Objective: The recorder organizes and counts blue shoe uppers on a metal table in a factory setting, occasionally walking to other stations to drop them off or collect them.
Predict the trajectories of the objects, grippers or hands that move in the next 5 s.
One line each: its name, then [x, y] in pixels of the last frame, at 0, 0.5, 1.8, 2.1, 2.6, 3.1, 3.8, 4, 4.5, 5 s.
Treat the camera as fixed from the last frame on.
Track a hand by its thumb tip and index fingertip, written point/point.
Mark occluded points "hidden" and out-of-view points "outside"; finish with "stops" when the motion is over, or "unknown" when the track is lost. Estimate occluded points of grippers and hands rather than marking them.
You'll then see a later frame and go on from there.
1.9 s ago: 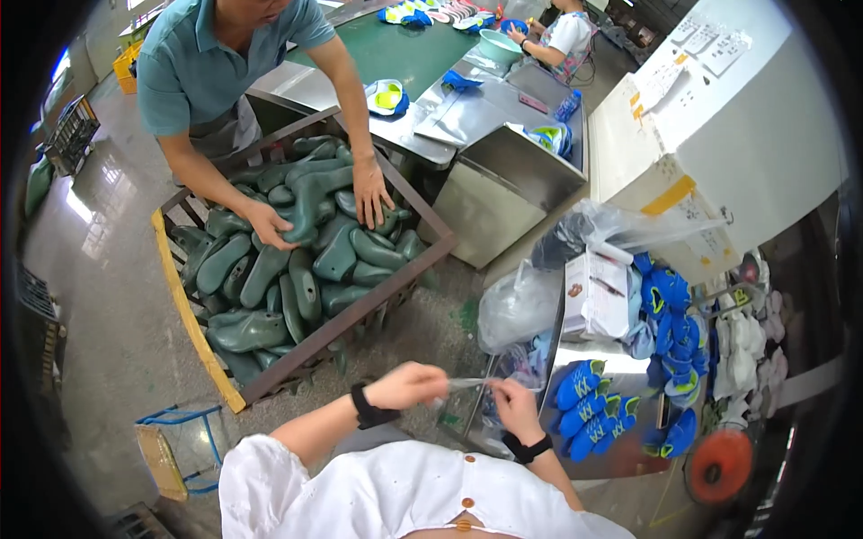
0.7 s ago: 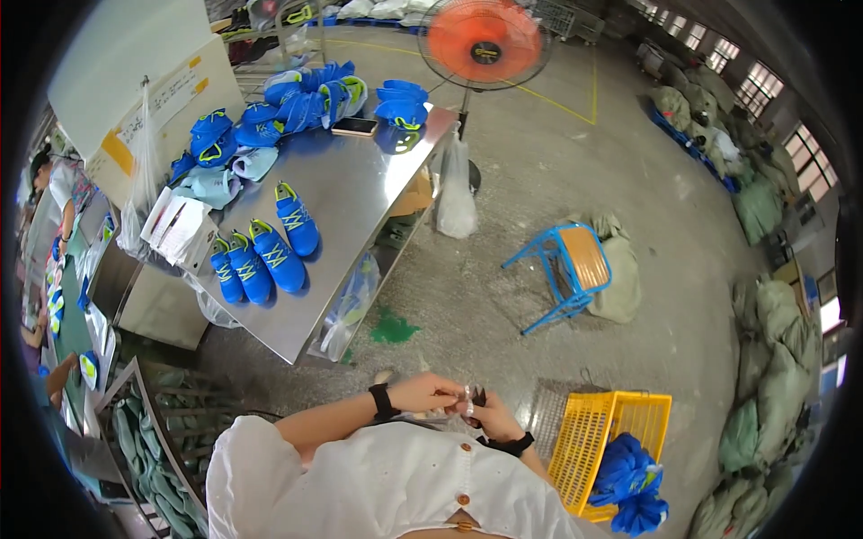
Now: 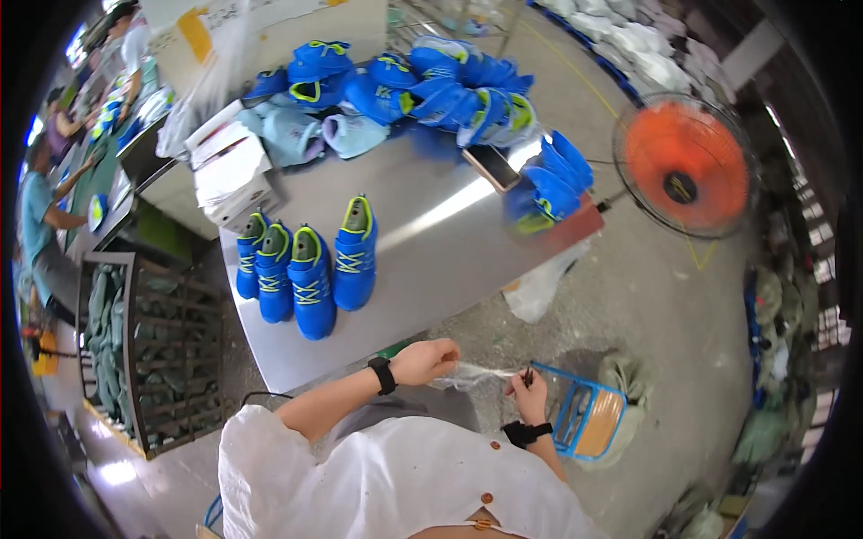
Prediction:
blue shoe on a last: [355, 255] [355, 255] [349, 237] [353, 234] [352, 235] [356, 238] [379, 272] [375, 280] [398, 265] [355, 201]
blue shoe on a last: [274, 272] [274, 272] [274, 272] [274, 272] [274, 272] [274, 272] [274, 272] [274, 272] [275, 267] [322, 258]
clear plastic strip: [483, 373] [539, 338] hidden hidden hidden hidden hidden hidden hidden hidden
small black thread snips: [527, 377] [568, 346] [553, 287] [555, 286] [559, 284] hidden hidden hidden hidden hidden
left hand: [450, 363]/[452, 356] [361, 275]/[352, 245] [343, 277]/[348, 251] [346, 274]/[351, 248] [347, 273]/[351, 247] [372, 272]/[367, 245] [387, 290]/[361, 258] [329, 307]/[289, 286] [324, 276]/[295, 257] [318, 320]/[324, 280]
right hand: [515, 378]/[515, 382] [558, 347]/[558, 352] [546, 281]/[549, 282] [565, 268]/[566, 268] [563, 282]/[559, 277] [582, 276]/[585, 272] [464, 293]/[453, 266] [418, 267]/[401, 233] [433, 272]/[442, 246] [388, 217]/[391, 203]

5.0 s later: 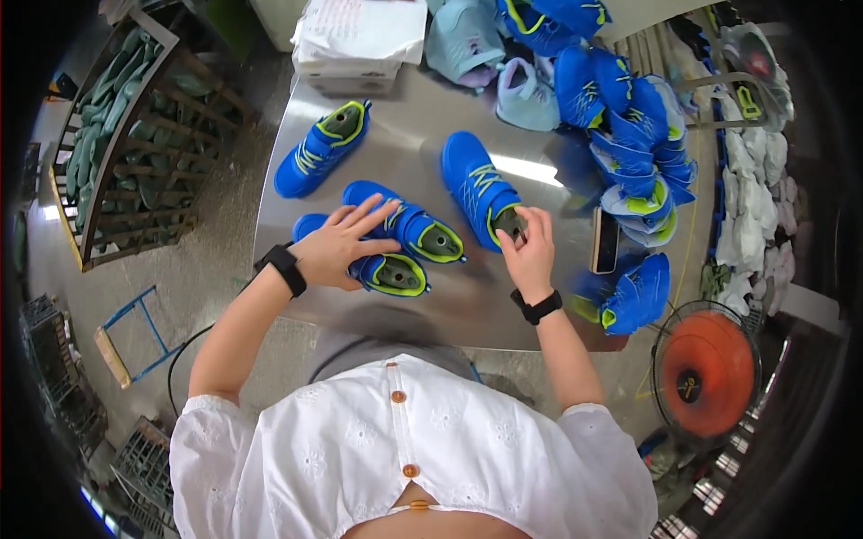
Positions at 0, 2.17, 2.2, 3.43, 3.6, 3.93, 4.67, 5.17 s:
blue shoe on a last: [481, 189] [519, 225] [513, 228] [454, 249] [447, 252] [391, 279] [318, 277] [451, 186]
blue shoe on a last: [364, 259] [404, 170] stops
blue shoe on a last: [402, 222] [387, 130] [386, 130] [377, 134] stops
blue shoe on a last: [322, 148] [318, 127] [314, 128] [316, 144] stops
small black thread snips: hidden hidden hidden hidden hidden [451, 320] [407, 345] [451, 339]
left hand: [353, 286]/[389, 252] [349, 132]/[380, 113] [351, 133]/[381, 115] [443, 302]/[417, 245] [438, 300]/[414, 242] [362, 304]/[381, 263] [306, 310]/[307, 254] [441, 219]/[429, 172]
right hand: [498, 235]/[513, 223] [509, 252]/[531, 251] [501, 256]/[522, 253] [456, 278]/[454, 268] [442, 287]/[440, 280] [432, 309]/[427, 310] [401, 339]/[389, 334] [446, 334]/[437, 326]

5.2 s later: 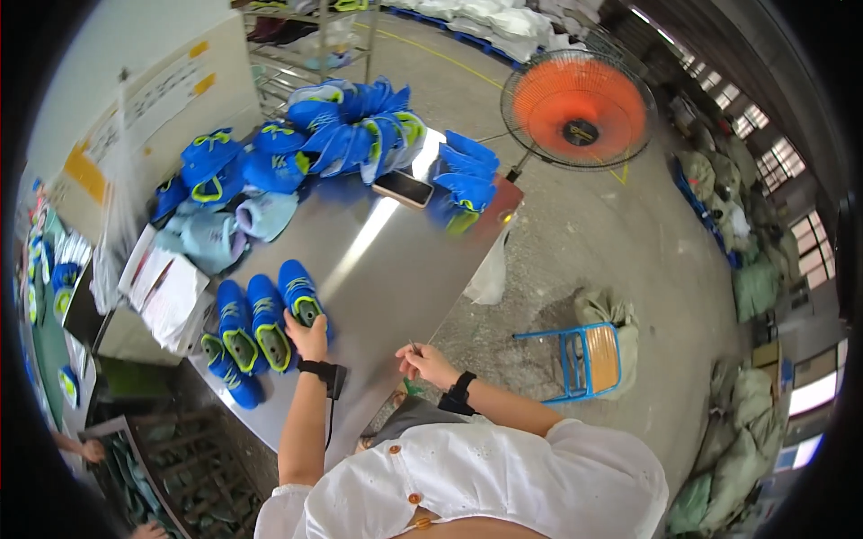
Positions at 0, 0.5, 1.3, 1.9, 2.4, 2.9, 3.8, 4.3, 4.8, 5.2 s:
blue shoe on a last: [302, 299] [281, 272] hidden hidden hidden hidden [274, 335] stops
small black thread snips: [414, 352] hidden hidden hidden hidden hidden [690, 333] [491, 278] [491, 242] [475, 265]
bundle of blue shoe uppers: hidden outside outside outside outside outside [559, 327] [355, 246] [350, 249] [357, 244]
white paper tag: hidden hidden outside outside outside outside [766, 350] [500, 258] [496, 212] [477, 228]
left hand: [319, 318]/[285, 310] [269, 276]/[260, 281] [491, 361]/[487, 355] [542, 461]/[541, 458] [538, 494]/[536, 492] [521, 525]/[518, 519] [440, 498]/[433, 488] [417, 366]/[379, 356] [400, 330]/[369, 320] [430, 305]/[427, 275]
right hand: [405, 354]/[398, 358] [465, 383]/[457, 384] outside outside outside outside [710, 310]/[708, 307] [480, 257]/[479, 255] [480, 210]/[481, 216] [464, 244]/[461, 242]

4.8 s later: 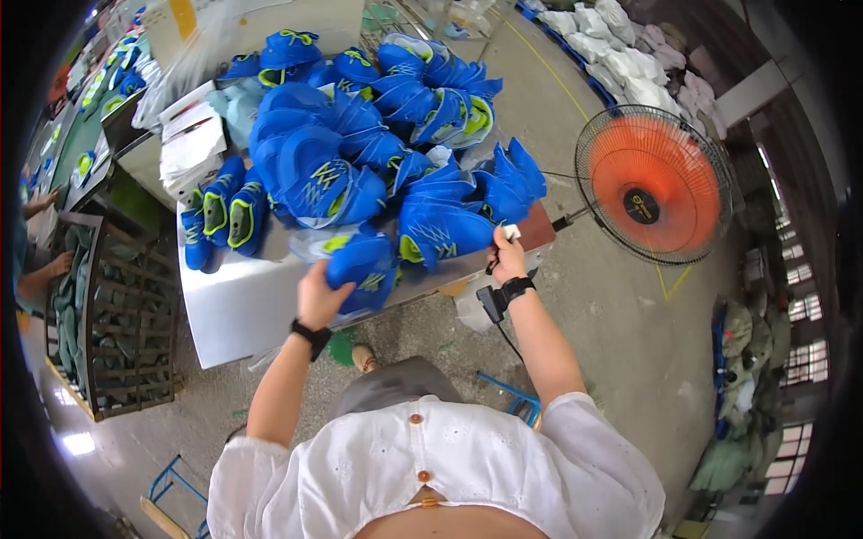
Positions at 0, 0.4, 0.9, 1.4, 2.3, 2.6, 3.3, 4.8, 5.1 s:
small black thread snips: [492, 263] [460, 272] [477, 282] [457, 264] [458, 261] [460, 260] hidden hidden [352, 108]
bundle of blue shoe uppers: [353, 189] [354, 183] [368, 174] [371, 173] [371, 173] [371, 173] [371, 173] [345, 165] [346, 166]
white paper tag: [510, 233] [481, 237] [468, 232] [452, 240] [456, 238] [461, 240] [409, 191] hidden hidden
left hand: [352, 287]/[331, 260] [381, 276]/[392, 243] [459, 246]/[450, 246] [452, 243]/[446, 248] [454, 247]/[449, 247] [455, 249]/[454, 251] [406, 191]/[413, 188] [319, 108]/[320, 110] [321, 110]/[330, 109]
right hand: [498, 226]/[497, 233] [461, 246]/[460, 244] [473, 290]/[468, 278] [467, 270]/[452, 271] [459, 268]/[457, 269] [458, 261]/[456, 263] [488, 262]/[486, 262] [353, 103]/[346, 94] [357, 111]/[347, 105]

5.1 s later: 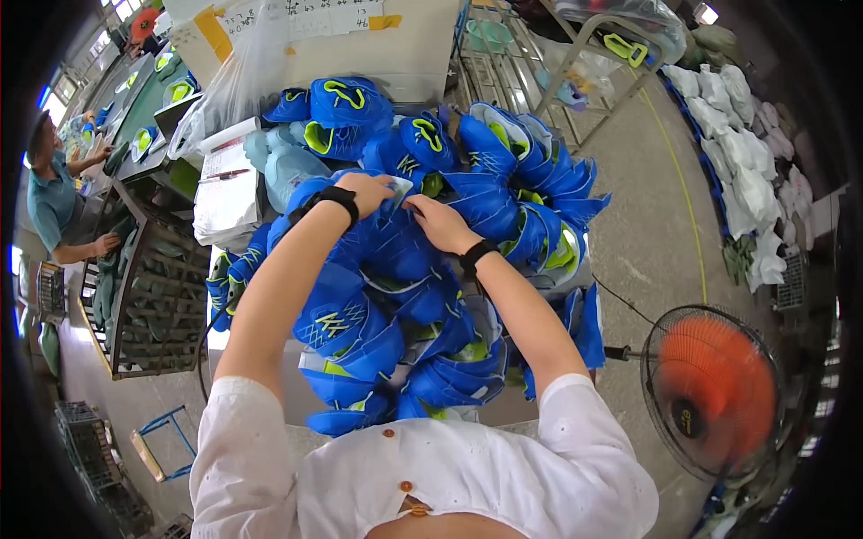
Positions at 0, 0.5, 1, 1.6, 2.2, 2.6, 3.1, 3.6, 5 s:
small black thread snips: [411, 209] [410, 224] [402, 237] [392, 255] [343, 267] [337, 259] [401, 239] [488, 260] hidden
bundle of blue shoe uppers: [384, 290] [374, 306] [343, 323] [351, 339] [344, 334] [343, 332] [350, 334] [320, 319] [329, 342]
stack of blue shoe uppers: hidden [419, 281] [402, 295] [410, 309] [401, 276] [401, 276] [406, 294] [450, 294] [429, 276]
left hand: [374, 200]/[388, 196] [309, 222]/[311, 221] [312, 280]/[297, 274] [335, 242]/[338, 237] [335, 250]/[332, 246] [336, 246]/[332, 241] [366, 235]/[362, 233] [446, 268]/[445, 261] [339, 389]/[324, 379]
right hand: [416, 216]/[406, 203] [415, 230]/[416, 222] [392, 258]/[385, 252] [393, 254]/[383, 240] [339, 275]/[335, 268] [339, 270]/[334, 268] [378, 246]/[382, 244] [468, 253]/[463, 265] [410, 401]/[410, 374]

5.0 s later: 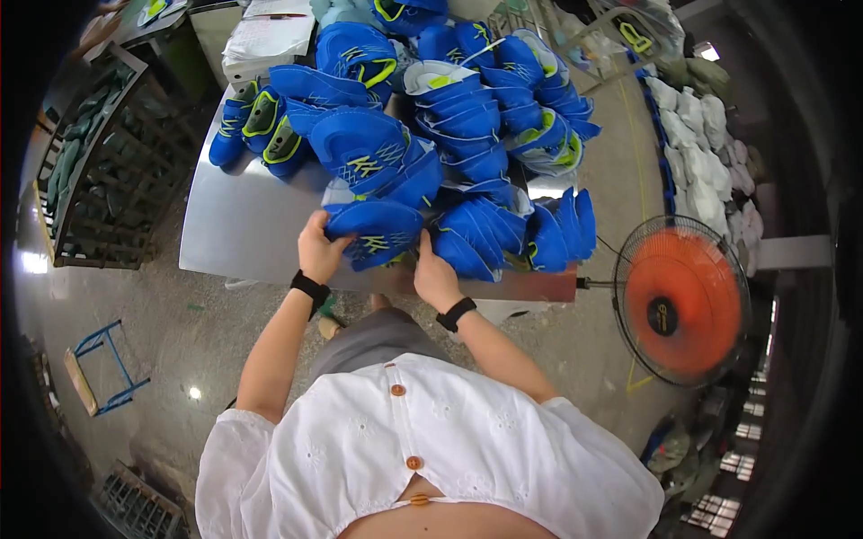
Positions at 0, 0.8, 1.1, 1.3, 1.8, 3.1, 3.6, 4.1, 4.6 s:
bundle of blue shoe uppers: [367, 168] [350, 180] [336, 172] [335, 168] [331, 170] [374, 152] [378, 143] [154, 74] [79, 161]
left hand: [353, 235]/[337, 221] [331, 239]/[307, 225] [325, 250]/[295, 198] [328, 252]/[303, 214] [336, 249]/[301, 211] [382, 237]/[372, 229] [388, 244]/[362, 219] [148, 226]/[130, 195] [91, 246]/[82, 213]
right hand: [423, 260]/[427, 230] [425, 220]/[436, 197] [404, 220]/[395, 199] [427, 155]/[416, 159] [373, 43]/[381, 34] [418, 168]/[414, 149] [418, 166]/[413, 149] [187, 100]/[177, 77] [93, 151]/[87, 136]

